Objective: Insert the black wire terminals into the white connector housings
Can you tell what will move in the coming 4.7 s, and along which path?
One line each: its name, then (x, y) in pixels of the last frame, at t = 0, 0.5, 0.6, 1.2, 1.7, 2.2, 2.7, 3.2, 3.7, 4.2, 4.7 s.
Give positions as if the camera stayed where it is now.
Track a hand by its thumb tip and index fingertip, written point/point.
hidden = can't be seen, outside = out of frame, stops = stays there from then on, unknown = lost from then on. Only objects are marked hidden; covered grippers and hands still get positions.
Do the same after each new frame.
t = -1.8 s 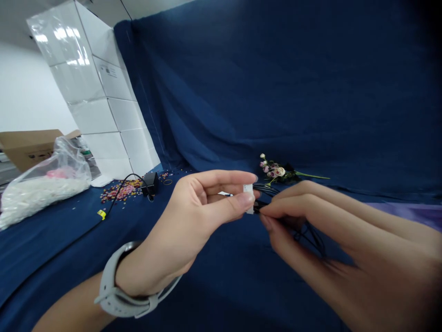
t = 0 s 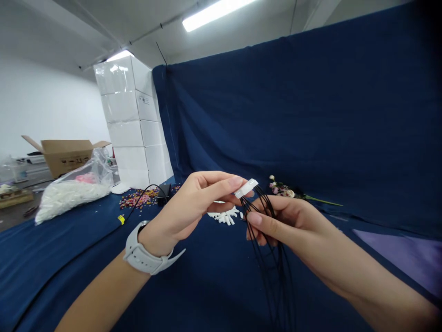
white connector with black wire bundle: (246, 188) (259, 191) (257, 191) (244, 179) (248, 182) (254, 177) (222, 141) (252, 149) (194, 180) (249, 206) hidden
left hand: (247, 179)/(252, 188) (262, 185)/(267, 171) (260, 185)/(268, 173) (255, 181)/(255, 172) (257, 189)/(257, 176) (266, 182)/(264, 189) (228, 145)/(231, 142) (256, 151)/(267, 156) (199, 172)/(202, 171) (217, 222)/(219, 216) (248, 233)/(251, 232)
right hand: (245, 219)/(249, 229) (267, 212)/(262, 206) (267, 212)/(258, 198) (253, 195)/(253, 210) (254, 196)/(256, 205) (263, 191)/(262, 191) (285, 209)/(284, 220) (235, 193)/(230, 185) (239, 225)/(236, 236) (356, 241)/(341, 241) unknown

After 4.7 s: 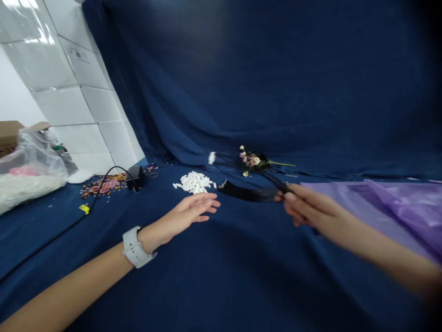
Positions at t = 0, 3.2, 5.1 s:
white connector with black wire bundle: hidden (323, 194) (308, 172)
left hand: (211, 197)/(216, 196) (196, 199)/(197, 186) (225, 214)/(227, 200)

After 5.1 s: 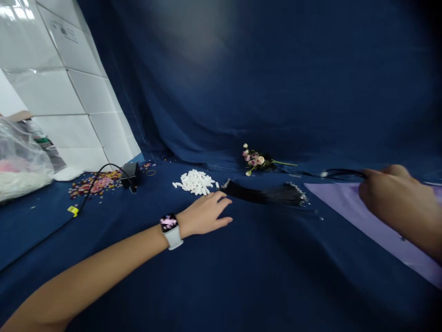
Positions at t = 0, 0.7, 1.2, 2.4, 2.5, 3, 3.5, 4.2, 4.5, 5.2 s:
white connector with black wire bundle: (324, 174) (181, 145) (152, 194) (155, 197) stops
white connector housing: hidden hidden hidden hidden (209, 193) (221, 190) (248, 200) (256, 220) (254, 220) (242, 214)
black wire with metal terminals: hidden hidden hidden hidden (233, 184) (268, 155) (271, 167) (279, 213) (281, 214) (268, 206)
left hand: (233, 219)/(234, 203) (206, 167)/(211, 173) (140, 212)/(136, 206) (208, 192)/(205, 187) (214, 198)/(211, 193) (221, 185)/(218, 184) (245, 185)/(256, 188) (261, 217)/(251, 199) (260, 219)/(254, 208) (266, 228)/(257, 208)
right hand: (346, 174)/(350, 178) (232, 232)/(227, 194) (247, 190)/(247, 184) (230, 182)/(232, 181) (229, 181)/(232, 180) (259, 140)/(260, 140) unknown

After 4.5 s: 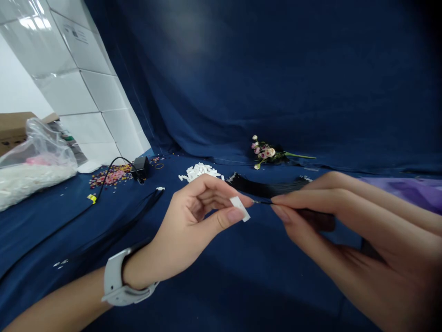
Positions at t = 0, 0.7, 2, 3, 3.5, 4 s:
white connector housing: (240, 208) (224, 202) (234, 203) (230, 207) (232, 205) (228, 193)
black wire with metal terminals: (269, 204) (255, 195) (252, 201) (243, 203) (247, 205) (258, 191)
left hand: (248, 208)/(241, 197) (248, 216)/(238, 195) (249, 214)/(244, 194) (248, 224)/(242, 202) (248, 214)/(241, 203) (241, 197)/(231, 187)
right hand: (283, 206)/(279, 210) (262, 207)/(261, 208) (261, 200)/(268, 216) (254, 205)/(254, 216) (256, 217)/(253, 216) (261, 197)/(268, 201)

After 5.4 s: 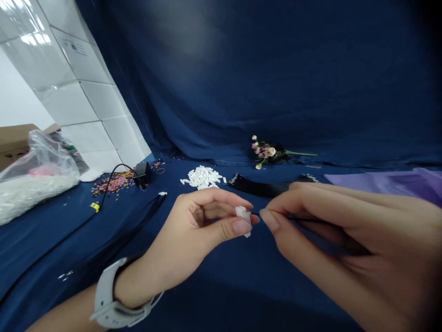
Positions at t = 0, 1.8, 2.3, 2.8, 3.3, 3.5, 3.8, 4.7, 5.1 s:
white connector housing: (244, 219) (237, 215) (241, 220) (237, 217) (235, 217) (234, 210) (210, 188) (216, 193) (219, 198)
black wire with metal terminals: (258, 215) hidden hidden (249, 213) (245, 212) (244, 206) hidden hidden hidden
left hand: (257, 228)/(256, 207) (250, 212)/(249, 200) (254, 227)/(248, 213) (256, 236)/(249, 216) (255, 232)/(246, 218) (247, 222)/(240, 206) (221, 182)/(215, 181) (227, 192)/(221, 191) (231, 197)/(223, 194)

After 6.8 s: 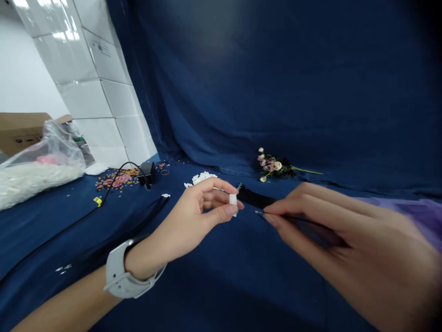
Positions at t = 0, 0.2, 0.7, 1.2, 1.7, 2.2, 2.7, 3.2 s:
white connector housing: (233, 204) (237, 212) (240, 219) (243, 221) (244, 222) (243, 221) (233, 209) (230, 205)
black wire with metal terminals: (289, 218) (280, 215) (276, 216) (280, 220) (282, 226) (275, 230) (262, 215) (279, 202)
left hand: (246, 205)/(237, 196) (251, 216)/(240, 203) (250, 219)/(244, 208) (253, 230)/(248, 211) (255, 227)/(250, 211) (251, 228)/(248, 217) (240, 212)/(236, 207) (244, 209)/(236, 201)
right hand: (274, 212)/(269, 216) (266, 212)/(261, 220) (264, 211)/(259, 220) (267, 215)/(265, 227) (268, 222)/(267, 231) (261, 227)/(259, 232) (250, 213)/(245, 211) (277, 201)/(276, 205)

